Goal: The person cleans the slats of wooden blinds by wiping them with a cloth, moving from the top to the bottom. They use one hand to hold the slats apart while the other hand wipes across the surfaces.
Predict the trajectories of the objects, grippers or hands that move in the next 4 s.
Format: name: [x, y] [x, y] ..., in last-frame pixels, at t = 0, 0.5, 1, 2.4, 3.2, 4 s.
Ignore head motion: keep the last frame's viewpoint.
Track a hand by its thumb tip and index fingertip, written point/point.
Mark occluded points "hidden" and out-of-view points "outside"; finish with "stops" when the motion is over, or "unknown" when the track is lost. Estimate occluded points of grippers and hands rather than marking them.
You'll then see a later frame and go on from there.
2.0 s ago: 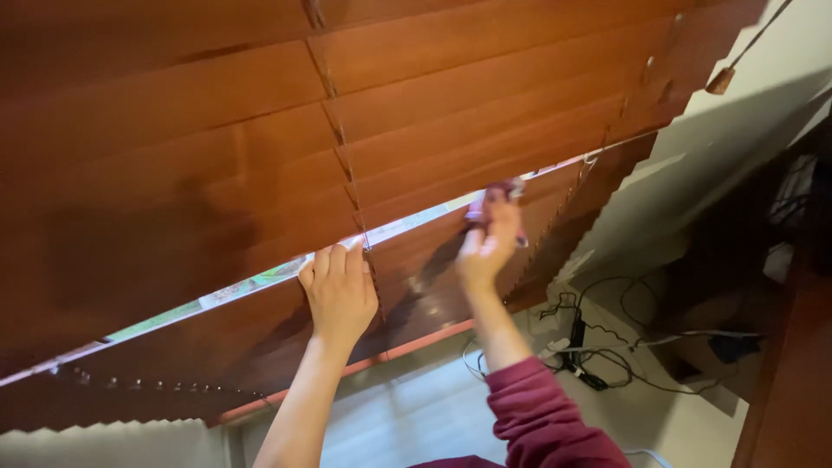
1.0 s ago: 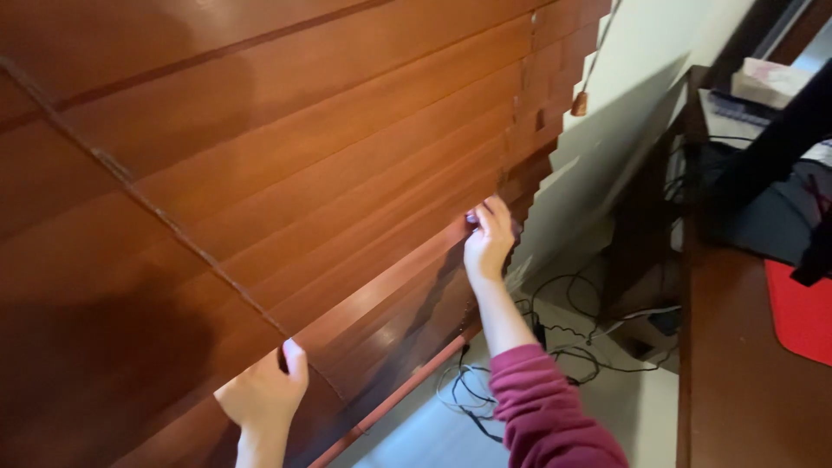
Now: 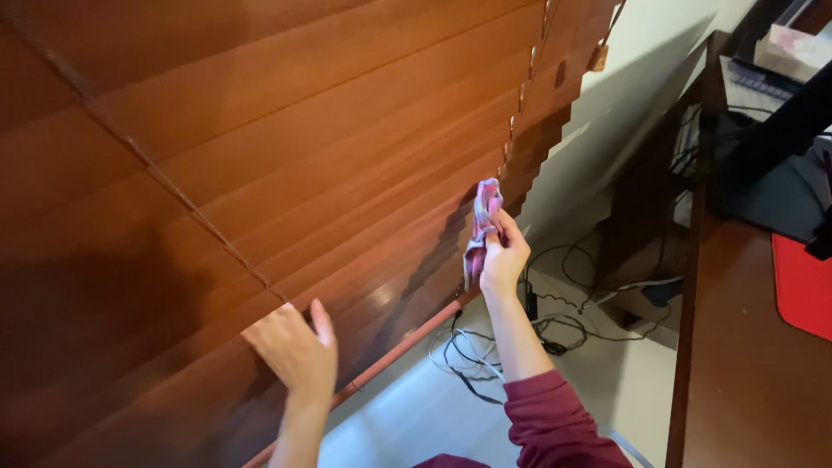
pink and purple striped cloth: [484, 229] [496, 210] [526, 206] [533, 178] [435, 308] [330, 325]
brown wooden blinds: [273, 189] [295, 181] [308, 150] [304, 131] [298, 212] [241, 266]
left hand: [322, 302]/[280, 293] [423, 264]/[423, 221] [421, 236]/[432, 205] [446, 228]/[439, 215] [267, 387]/[251, 362] [259, 379]/[244, 380]
right hand: [488, 225]/[492, 207] [502, 209]/[508, 190] [533, 199]/[545, 185] [547, 173]/[545, 161] [441, 320]/[446, 304] [335, 323]/[325, 312]

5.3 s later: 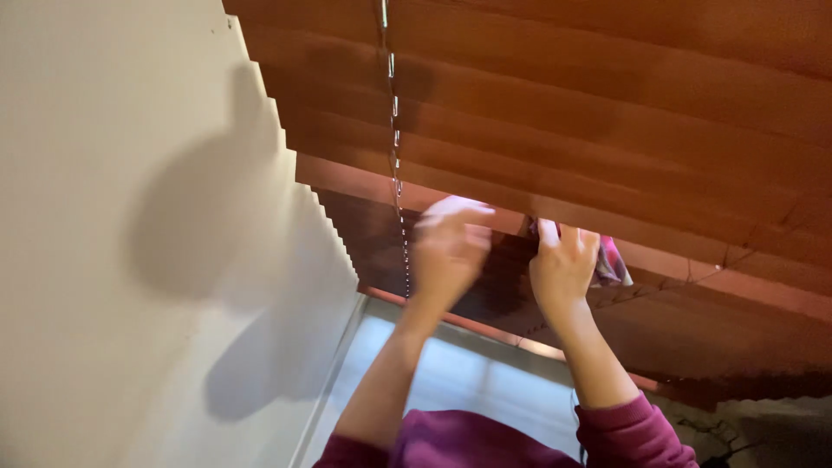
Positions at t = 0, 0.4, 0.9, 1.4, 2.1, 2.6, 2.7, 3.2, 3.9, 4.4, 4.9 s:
pink and purple striped cloth: [601, 257] [592, 264] [441, 239] [428, 232] [294, 211] [320, 211] [299, 207] [281, 220] [299, 235] [329, 311] [315, 217]
brown wooden blinds: [546, 169] [532, 165] [497, 169] [490, 179] [460, 169] [436, 163] [438, 167] [460, 178] [460, 186] [460, 182] [468, 193]
left hand: [469, 229]/[469, 212] [279, 159]/[287, 148] [289, 177]/[304, 167] [275, 174]/[293, 169] [270, 177]/[282, 174] [248, 168]/[268, 170] [247, 168]/[268, 170] [237, 163]/[284, 163] [252, 168]/[292, 165] [281, 189]/[272, 163] [296, 189]/[296, 204]
right hand: [550, 235]/[544, 206] [546, 249]/[536, 223] [413, 237]/[412, 218] [409, 242]/[408, 219] [306, 229]/[298, 205] [298, 219]/[299, 183] [268, 211]/[270, 183] [264, 239]/[252, 219] [289, 249]/[279, 232] [333, 306]/[338, 287] [321, 235]/[322, 221]

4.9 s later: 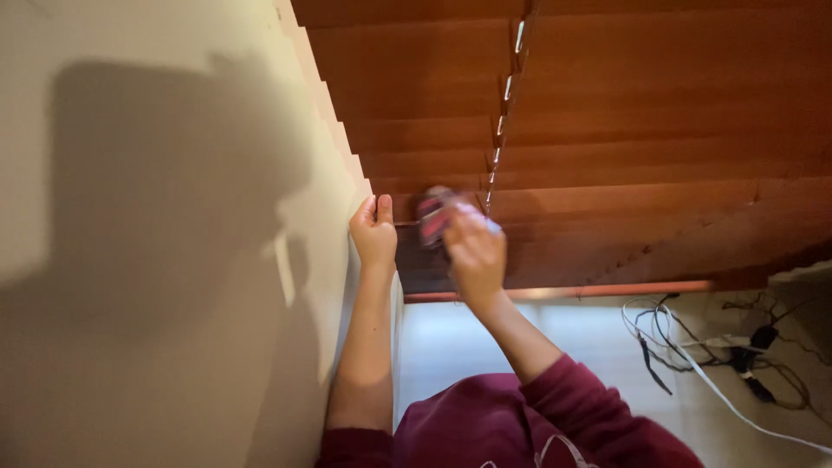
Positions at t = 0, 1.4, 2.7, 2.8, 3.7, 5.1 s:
pink and purple striped cloth: [439, 216] [451, 217] [654, 198] [719, 197] [781, 181] outside
brown wooden blinds: [578, 143] [576, 131] [599, 126] [601, 122] [707, 98] [798, 108]
left hand: [386, 192]/[389, 208] [347, 201]/[388, 178] [412, 209]/[398, 198] [417, 208]/[404, 198] [715, 156]/[700, 160] [790, 203]/[798, 153]
right hand: [451, 232]/[449, 218] [404, 227]/[400, 193] [623, 208]/[621, 192] [702, 190]/[703, 176] [749, 187]/[756, 163] outside

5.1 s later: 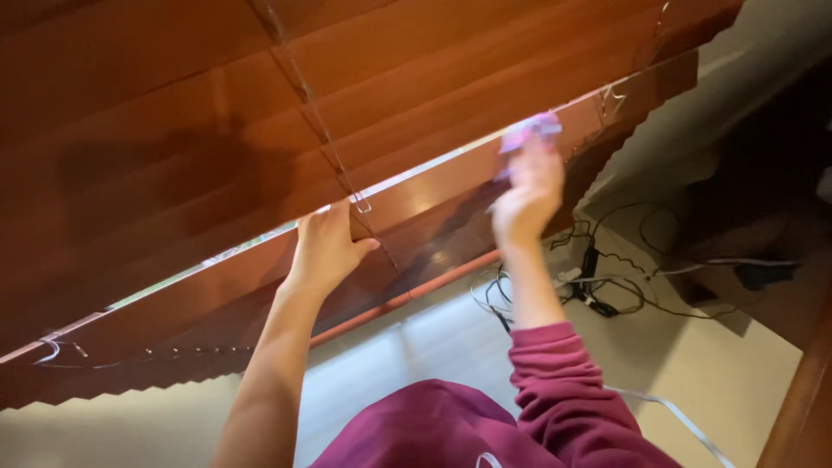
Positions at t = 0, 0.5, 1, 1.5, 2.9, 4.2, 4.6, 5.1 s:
pink and purple striped cloth: [528, 138] [375, 199] [547, 125] [590, 155] [599, 101] [636, 87] [570, 124] [571, 124]
brown wooden blinds: [325, 156] [309, 162] [337, 146] [370, 136] [394, 105] [401, 109] [392, 119] [378, 128]
left hand: [377, 240]/[354, 194] [351, 235]/[329, 206] [353, 239]/[315, 240] [312, 273]/[279, 302] [501, 177]/[503, 120] [510, 176]/[509, 141] [494, 183]/[510, 135] [493, 182]/[510, 133]
right hand: [514, 164]/[513, 140] [380, 219]/[366, 206] [543, 127]/[546, 113] [591, 173]/[598, 144] [608, 128]/[606, 100] [618, 114]/[638, 87] [562, 148]/[561, 132] [564, 144]/[571, 126]

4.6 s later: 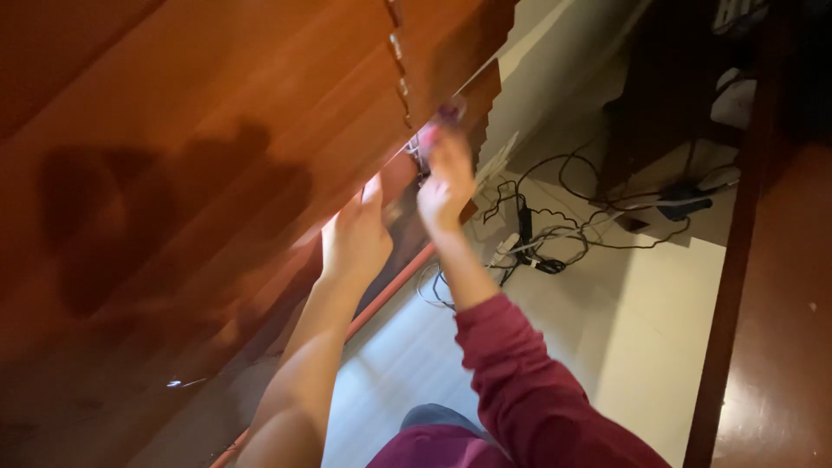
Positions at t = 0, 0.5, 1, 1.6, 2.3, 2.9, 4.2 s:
pink and purple striped cloth: [441, 127] [438, 131] [405, 204] [404, 163] [354, 212] [480, 154] [308, 335]
brown wooden blinds: [221, 189] [208, 203] [202, 197] [215, 205] [221, 212] [227, 220] [169, 281]
left hand: [372, 218]/[371, 163] [369, 218]/[370, 162] [370, 227]/[369, 174] [354, 232]/[355, 181] [346, 257]/[347, 241] [286, 351]/[280, 321] [206, 349]/[216, 320]
right hand: [441, 155]/[434, 138] [438, 152]/[438, 133] [400, 237]/[400, 222] [404, 189]/[401, 170] [363, 225]/[357, 205] [430, 163]/[419, 154] [331, 356]/[297, 341]

